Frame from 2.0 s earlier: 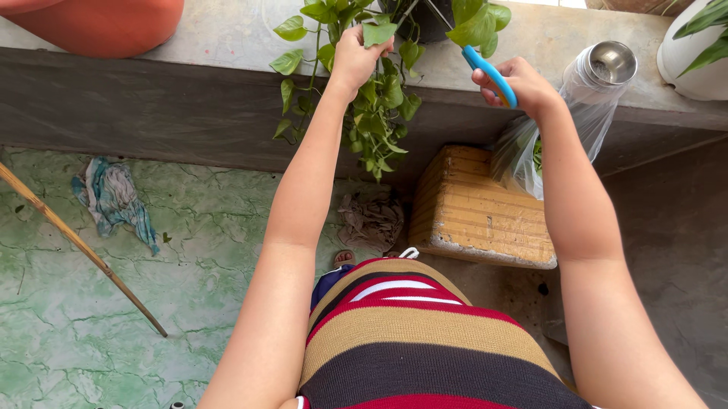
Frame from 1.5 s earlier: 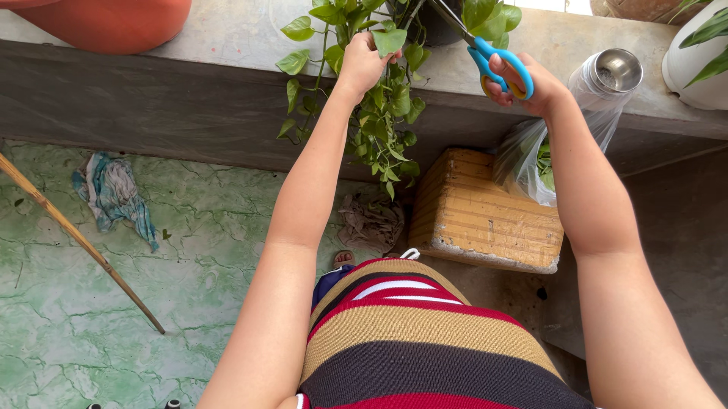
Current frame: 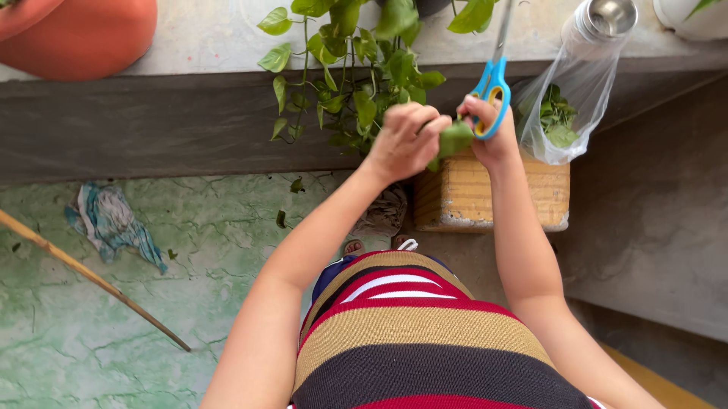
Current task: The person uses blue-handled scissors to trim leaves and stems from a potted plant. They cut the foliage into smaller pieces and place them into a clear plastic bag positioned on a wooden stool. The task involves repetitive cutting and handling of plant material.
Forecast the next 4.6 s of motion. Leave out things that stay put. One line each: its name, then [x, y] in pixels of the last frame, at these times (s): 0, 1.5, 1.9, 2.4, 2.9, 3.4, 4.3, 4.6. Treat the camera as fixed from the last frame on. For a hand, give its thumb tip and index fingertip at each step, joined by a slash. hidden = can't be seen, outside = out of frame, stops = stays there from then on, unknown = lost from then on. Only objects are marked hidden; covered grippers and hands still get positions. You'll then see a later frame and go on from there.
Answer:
blue-handled scissors: [495, 70] [570, 189] [566, 179] [559, 149] [562, 131] [569, 136] stops
leafy pothos vine cutting: [432, 127] [506, 218] [481, 191] [473, 163] [473, 146] [477, 144] stops
left hand: [434, 134]/[451, 117] [517, 195]/[526, 190] [503, 146]/[500, 161] [506, 130]/[501, 144] [506, 117]/[500, 130] [505, 114]/[498, 128] [515, 121]/[506, 135] [515, 117]/[506, 132]
right hand: [471, 101]/[467, 105] [555, 223]/[556, 217] [569, 202]/[557, 216] [564, 159]/[547, 185] [571, 131]/[557, 161] [578, 138]/[563, 166] [585, 134]/[565, 171] [577, 138]/[568, 167]

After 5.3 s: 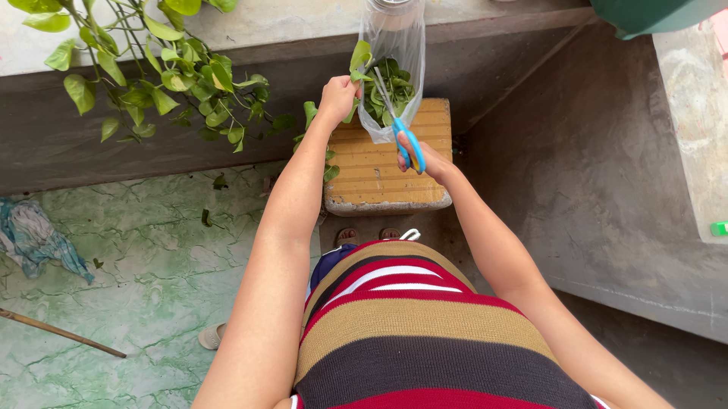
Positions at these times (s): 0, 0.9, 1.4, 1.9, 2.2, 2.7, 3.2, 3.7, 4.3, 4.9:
blue-handled scissors: [397, 123] [395, 117] [409, 99] [401, 117] [399, 115] [405, 117] [397, 115] [400, 111] [393, 127] [399, 114]
leafy pothos vine cutting: [337, 116] [345, 115] [344, 119] [337, 110] [330, 114] [322, 110] [326, 111] [329, 113] [322, 110] [320, 112]
left hand: [359, 80]/[356, 98] [370, 85]/[375, 100] [361, 94]/[361, 96] [358, 85]/[357, 90] [363, 94]/[361, 96] [357, 77]/[353, 82] [375, 81]/[372, 86] [353, 95]/[356, 100] [360, 84]/[363, 88] [363, 87]/[366, 92]
right hand: [401, 132]/[404, 164] [401, 126]/[405, 151] [414, 104]/[415, 132] [409, 122]/[406, 159] [403, 121]/[408, 153] [412, 124]/[410, 157] [398, 124]/[403, 151] [402, 118]/[405, 142] [393, 136]/[399, 165] [398, 123]/[409, 146]

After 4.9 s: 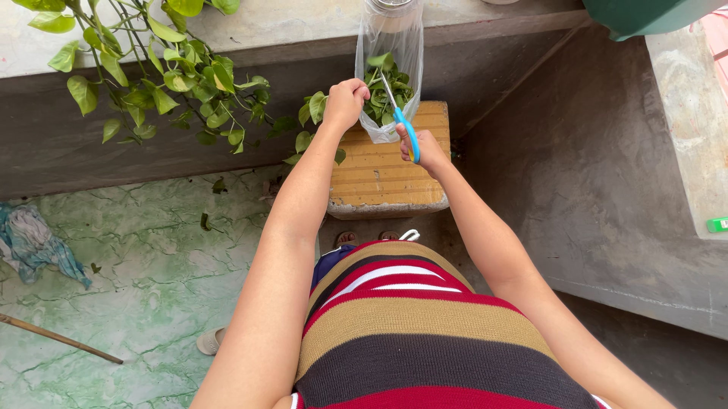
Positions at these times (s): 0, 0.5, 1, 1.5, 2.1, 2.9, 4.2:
blue-handled scissors: [398, 115] [394, 118] [398, 107] [403, 120] [398, 114] [399, 109] [428, 158]
leafy pothos vine cutting: [321, 114] [324, 108] [337, 86] [326, 108] [332, 101] [338, 112] [345, 120]
left hand: [363, 89]/[366, 94] [372, 87]/[374, 93] [353, 103]/[348, 88] [350, 87]/[350, 93] [379, 87]/[376, 91] [367, 84]/[363, 81] [391, 117]/[386, 119]
right hand: [397, 123]/[408, 147] [392, 129]/[403, 152] [404, 113]/[404, 136] [407, 127]/[409, 150] [400, 122]/[404, 154] [408, 115]/[407, 140] [439, 153]/[428, 190]

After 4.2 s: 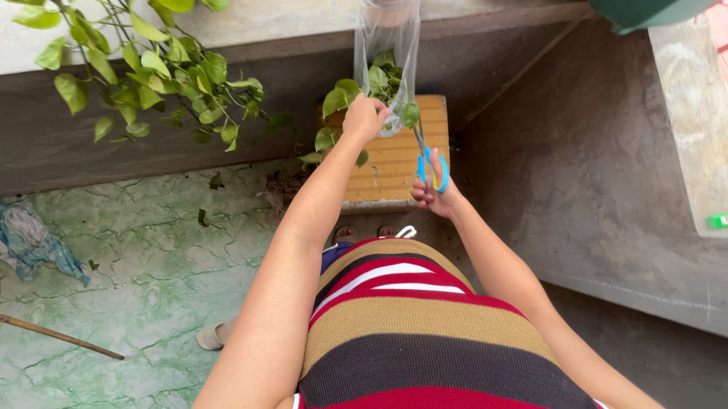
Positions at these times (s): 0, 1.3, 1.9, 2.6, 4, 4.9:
blue-handled scissors: [427, 155] [396, 104] [408, 106] [396, 99] [389, 120] [398, 116]
leafy pothos vine cutting: [341, 114] [344, 119] [345, 93] [347, 98] [355, 120] [355, 92]
left hand: [389, 111]/[384, 113] [367, 85]/[357, 37] [340, 72]/[339, 82] [351, 78]/[346, 84] [360, 78]/[358, 46] [349, 68]/[350, 71]
right hand: [438, 149]/[426, 187] [398, 110]/[411, 141] [408, 115]/[412, 149] [398, 102]/[408, 134] [388, 127]/[400, 159] [404, 122]/[407, 154]

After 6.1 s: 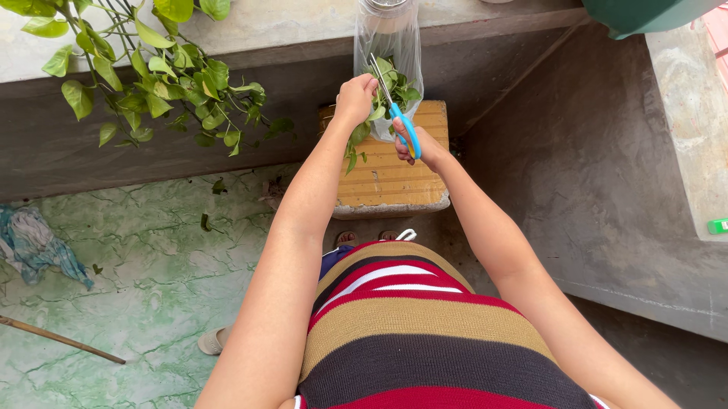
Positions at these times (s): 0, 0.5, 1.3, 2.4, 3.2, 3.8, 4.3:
leafy pothos vine cutting: [364, 119] [364, 109] [361, 95] [360, 113] [359, 104] stops
left hand: [375, 80]/[373, 90] [359, 94]/[361, 99] [356, 80]/[357, 89] [369, 84]/[367, 93] [355, 86]/[355, 93] [357, 84]/[357, 93] [354, 68]/[356, 78]
right hand: [397, 116]/[406, 146] [408, 105]/[411, 135] [400, 119]/[410, 154] [394, 131]/[406, 163] [403, 118]/[410, 153] [403, 112]/[412, 145] [395, 120]/[407, 154]

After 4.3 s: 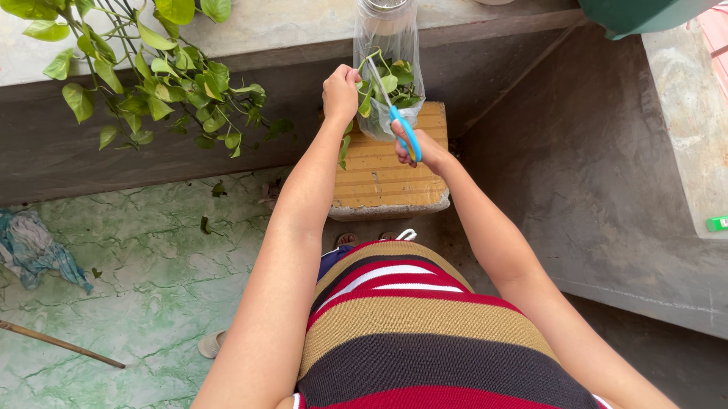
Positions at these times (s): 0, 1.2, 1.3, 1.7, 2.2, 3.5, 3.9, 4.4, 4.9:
blue-handled scissors: [395, 114] [405, 102] [408, 104] [398, 111] [403, 108] [389, 125] [388, 120] [401, 131] [419, 111]
leafy pothos vine cutting: [361, 100] [356, 89] [357, 86] [368, 83] [359, 80] [346, 94] [350, 89] [350, 100] [349, 112]
left hand: [353, 69]/[354, 79] [353, 86]/[357, 95] [349, 82]/[353, 93] [365, 81]/[366, 94] [366, 80]/[367, 91] [340, 85]/[333, 90] [346, 95]/[337, 91] [365, 114]/[338, 102] [362, 120]/[347, 106]
right hand: [394, 120]/[406, 154] [405, 105]/[410, 138] [407, 108]/[413, 144] [401, 116]/[407, 152] [400, 114]/[409, 146] [387, 125]/[402, 151] [384, 117]/[395, 144] [395, 124]/[398, 146] [409, 124]/[451, 125]

